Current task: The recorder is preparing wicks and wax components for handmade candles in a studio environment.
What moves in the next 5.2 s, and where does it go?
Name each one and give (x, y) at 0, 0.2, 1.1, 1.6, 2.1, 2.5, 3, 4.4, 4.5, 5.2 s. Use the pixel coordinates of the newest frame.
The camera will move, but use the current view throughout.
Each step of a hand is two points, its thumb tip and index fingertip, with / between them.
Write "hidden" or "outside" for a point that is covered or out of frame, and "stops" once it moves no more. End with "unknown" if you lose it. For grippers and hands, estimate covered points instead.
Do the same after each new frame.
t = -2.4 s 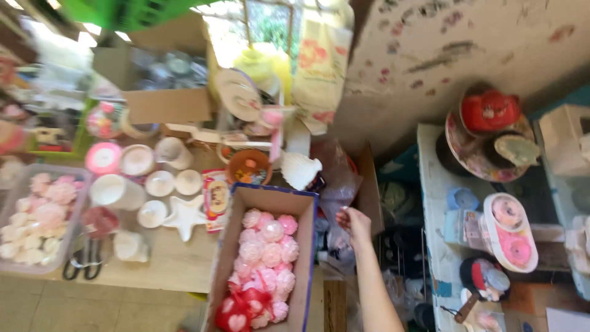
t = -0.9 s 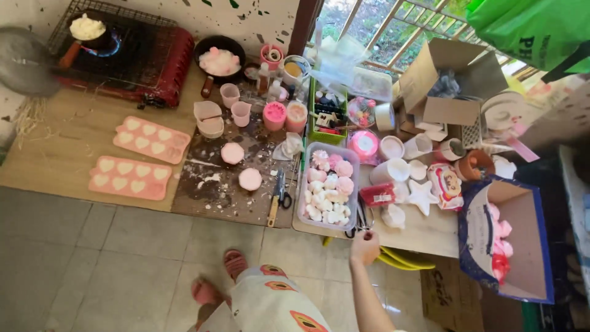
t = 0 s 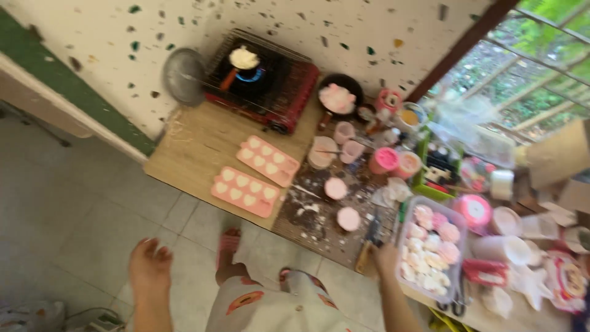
black-handled scissors: hidden hidden hidden hidden hidden (257, 181) (214, 122) (217, 167) (222, 170) (226, 184)
bundle of cream wick string: (175, 124) (175, 124) (175, 124) (184, 116) (157, 97) (149, 93) (158, 115) (159, 141) (162, 139) (169, 138)
left hand: (147, 242)/(148, 240) (160, 202)/(163, 200) (182, 136)/(179, 137) (189, 123)/(176, 112) (140, 109)/(141, 100) (141, 100)/(154, 91) (148, 113)/(166, 109) (163, 138)/(171, 137) (167, 145)/(171, 140) (173, 155)/(175, 149)

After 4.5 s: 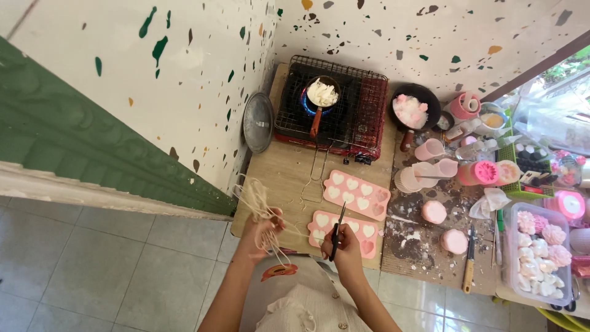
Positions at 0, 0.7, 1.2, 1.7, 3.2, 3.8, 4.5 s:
black-handled scissors: (336, 232) (334, 241) (302, 203) (307, 211) (309, 245) (307, 248) (305, 238)
bundle of cream wick string: (261, 212) (259, 204) (266, 174) stops
left hand: (273, 219)/(274, 213) (275, 224)/(274, 217) (258, 183)/(250, 166) (293, 215)/(296, 212) (295, 226)/(297, 226) (295, 226)/(297, 228) (284, 220)/(285, 219)
right hand: (322, 244)/(332, 237) (324, 249)/(334, 245) (300, 209)/(308, 206) (301, 217)/(307, 214) (305, 247)/(312, 257) (302, 248)/(305, 261) (299, 237)/(305, 254)

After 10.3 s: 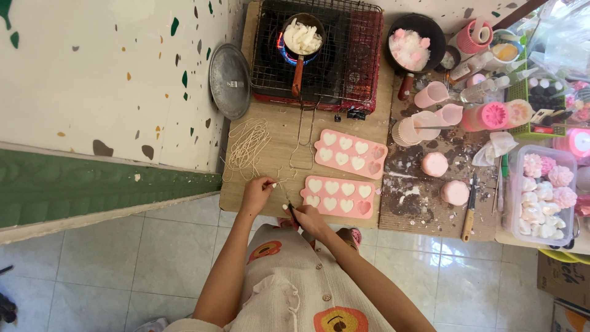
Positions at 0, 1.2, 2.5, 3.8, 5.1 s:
black-handled scissors: (290, 207) (286, 205) (304, 204) (309, 219) (291, 205)
left hand: (273, 185)/(275, 182) (274, 190)/(276, 184) (247, 181)/(244, 177) (284, 187)/(280, 185) (264, 172)/(265, 163)
right hand: (285, 207)/(295, 226) (281, 207)/(293, 224) (300, 203)/(307, 222) (303, 219)/(312, 236) (287, 206)/(293, 217)

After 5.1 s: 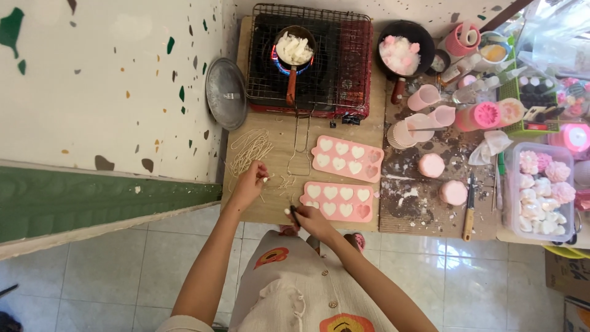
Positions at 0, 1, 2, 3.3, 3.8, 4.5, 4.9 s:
bundle of cream wick string: (251, 153) (256, 157) (258, 156) (260, 162) stops
left hand: (265, 179)/(265, 170) (278, 190)/(281, 183) (272, 190)/(275, 166) (277, 192)/(279, 187) (268, 188)/(271, 184) (272, 188)/(275, 185) (274, 191)/(276, 185)

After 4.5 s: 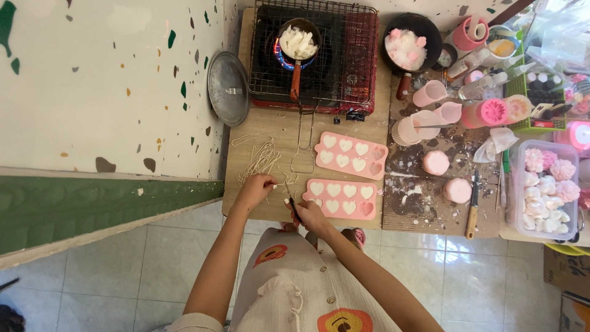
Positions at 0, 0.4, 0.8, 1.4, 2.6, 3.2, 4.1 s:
black-handled scissors: (291, 202) (292, 201) (294, 201) (289, 203) (287, 205) (285, 205) (305, 206)
left hand: (273, 186)/(276, 182) (275, 189)/(277, 183) (271, 187)/(275, 182) (273, 188)/(277, 184) (273, 188)/(272, 179) (274, 188)/(272, 178) (270, 180)/(260, 163)
right hand: (286, 201)/(296, 219) (287, 200)/(296, 218) (289, 201)/(297, 218) (285, 203)/(294, 221) (283, 205)/(294, 225) (281, 205)/(293, 223) (301, 204)/(307, 222)

